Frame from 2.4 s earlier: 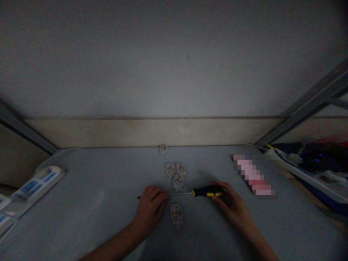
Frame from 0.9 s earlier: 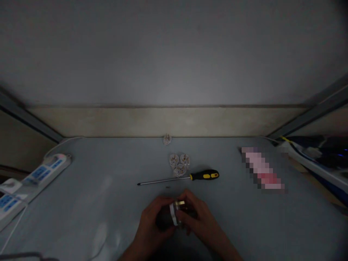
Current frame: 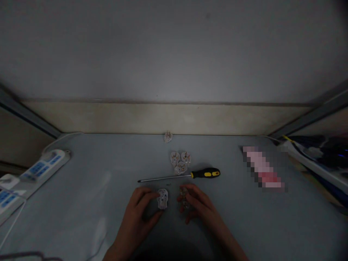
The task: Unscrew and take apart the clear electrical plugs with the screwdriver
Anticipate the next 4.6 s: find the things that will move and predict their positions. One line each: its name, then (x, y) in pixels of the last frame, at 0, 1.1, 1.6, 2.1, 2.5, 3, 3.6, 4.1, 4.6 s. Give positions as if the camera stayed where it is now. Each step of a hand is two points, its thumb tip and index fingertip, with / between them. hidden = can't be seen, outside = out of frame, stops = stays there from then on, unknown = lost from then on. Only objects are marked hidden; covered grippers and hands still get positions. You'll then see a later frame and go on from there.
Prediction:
clear plug shell: (185, 200) (187, 201) (187, 201) (187, 200) (187, 200) (185, 207) (189, 213) (192, 219) (193, 220)
white plug insert: (163, 199) (164, 201) (163, 200) (163, 200) (163, 200) (164, 192) stops
left hand: (158, 206)/(161, 195) (157, 206)/(164, 200) (160, 209)/(161, 209) (158, 212)/(163, 209) (158, 211)/(164, 208) (170, 215)/(174, 193) (185, 223)/(190, 199) (188, 230)/(194, 203) (188, 231)/(196, 205)
right hand: (185, 193)/(180, 189) (186, 197)/(183, 189) (186, 198)/(183, 190) (185, 198)/(183, 189) (186, 198)/(183, 190) (187, 200)/(179, 193) (208, 198)/(197, 187) (254, 152)/(250, 148) (278, 175)/(274, 169)

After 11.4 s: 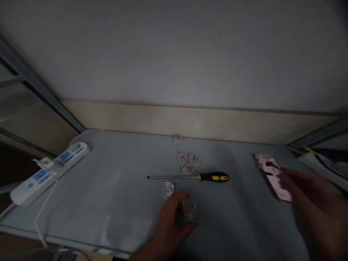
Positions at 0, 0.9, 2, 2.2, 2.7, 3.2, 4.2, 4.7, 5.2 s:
clear plug shell: (189, 210) (191, 220) (183, 215) (181, 215) (180, 212) (183, 218) (183, 218) (185, 216) (185, 214)
brass plug pin: hidden hidden hidden hidden (193, 199) (192, 195) (191, 190) stops
left hand: (187, 224)/(189, 196) (188, 229)/(188, 198) (183, 227)/(180, 200) (181, 223)/(180, 199) (180, 219)/(179, 198) (184, 223)/(182, 200) (180, 224)/(182, 209) (181, 222)/(182, 211) (179, 219)/(181, 209)

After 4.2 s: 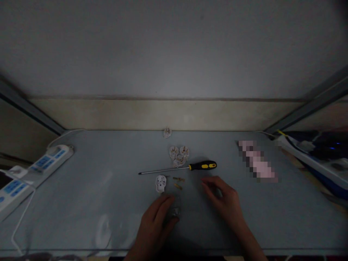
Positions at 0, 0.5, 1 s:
right hand: (206, 184)/(204, 182) (277, 179)/(282, 169) (272, 165)/(274, 164)

